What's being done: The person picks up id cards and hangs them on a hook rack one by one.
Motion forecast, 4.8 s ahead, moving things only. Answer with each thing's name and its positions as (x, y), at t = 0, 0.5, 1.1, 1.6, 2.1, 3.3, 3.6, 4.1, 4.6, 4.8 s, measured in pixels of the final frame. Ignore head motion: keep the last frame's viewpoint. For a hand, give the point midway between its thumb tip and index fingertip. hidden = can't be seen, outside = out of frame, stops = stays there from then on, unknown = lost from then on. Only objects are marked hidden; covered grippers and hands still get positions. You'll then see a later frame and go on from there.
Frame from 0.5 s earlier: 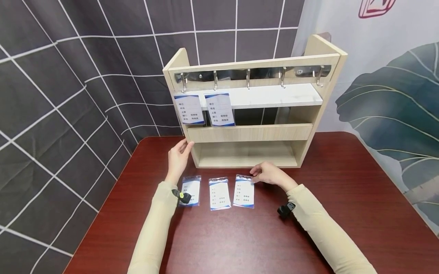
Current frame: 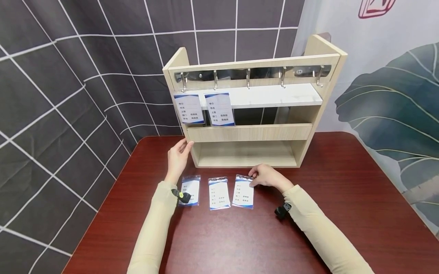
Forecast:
blue and white ID card in clear sleeve: (244, 192) (242, 192) (243, 192) (244, 192) (244, 191) (254, 180) (254, 174) (260, 159) (263, 138) (263, 132)
right hand: (253, 182) (253, 183) (254, 183) (255, 182) (254, 181) (261, 165) (262, 161) (267, 144) (272, 121) (273, 115)

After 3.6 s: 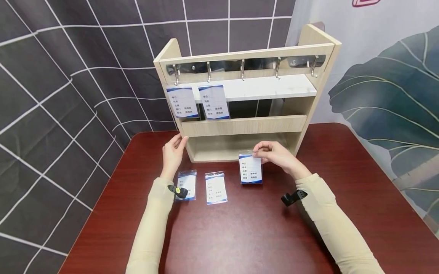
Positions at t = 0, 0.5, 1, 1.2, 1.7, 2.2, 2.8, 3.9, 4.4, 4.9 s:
blue and white ID card in clear sleeve: (250, 168) (255, 152) (259, 131) (259, 125) (260, 114) (254, 107) (245, 104) stops
right hand: (257, 155) (262, 137) (267, 114) (268, 107) (269, 94) (264, 86) (253, 83) (251, 80) stops

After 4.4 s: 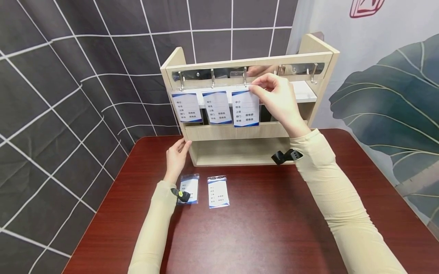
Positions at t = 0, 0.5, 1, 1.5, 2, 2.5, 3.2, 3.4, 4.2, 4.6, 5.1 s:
right hand: (254, 85) (255, 84) (255, 85) (255, 84) (255, 85) (255, 85) (254, 86) (255, 85) (264, 86) (266, 90) (271, 96)

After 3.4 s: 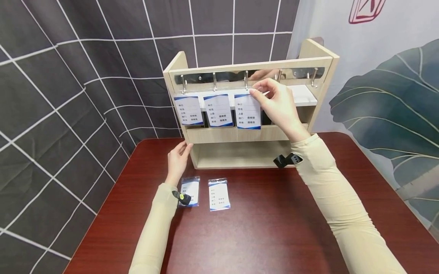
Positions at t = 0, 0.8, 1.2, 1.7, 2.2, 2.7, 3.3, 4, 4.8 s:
right hand: (255, 88) (265, 89) (267, 93) (271, 99) (275, 104) (276, 112) (271, 122) (260, 135) (252, 146)

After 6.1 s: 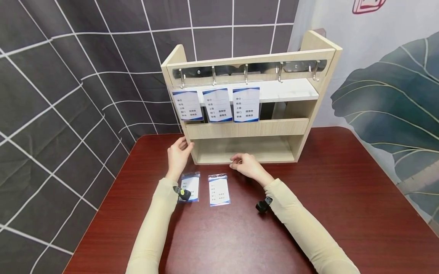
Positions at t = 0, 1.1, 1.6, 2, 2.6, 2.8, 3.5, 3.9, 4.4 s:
right hand: (233, 164) (225, 173) (224, 175) (225, 178) (225, 179) (226, 180) (227, 178) (228, 180) (231, 182)

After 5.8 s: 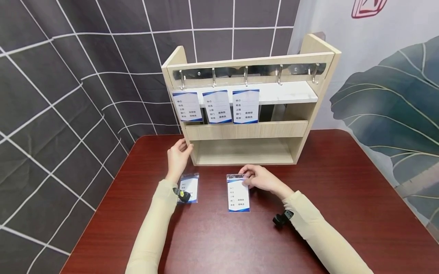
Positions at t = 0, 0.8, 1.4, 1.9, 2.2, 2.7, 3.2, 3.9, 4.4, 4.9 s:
blue and white ID card in clear sleeve: (238, 193) (247, 187) (253, 180) (258, 169) (260, 163) (266, 153) (271, 138) (274, 117) (276, 108) (277, 107)
right hand: (245, 181) (254, 174) (260, 166) (265, 156) (268, 149) (274, 137) (282, 122) (285, 98) (288, 88) (288, 86)

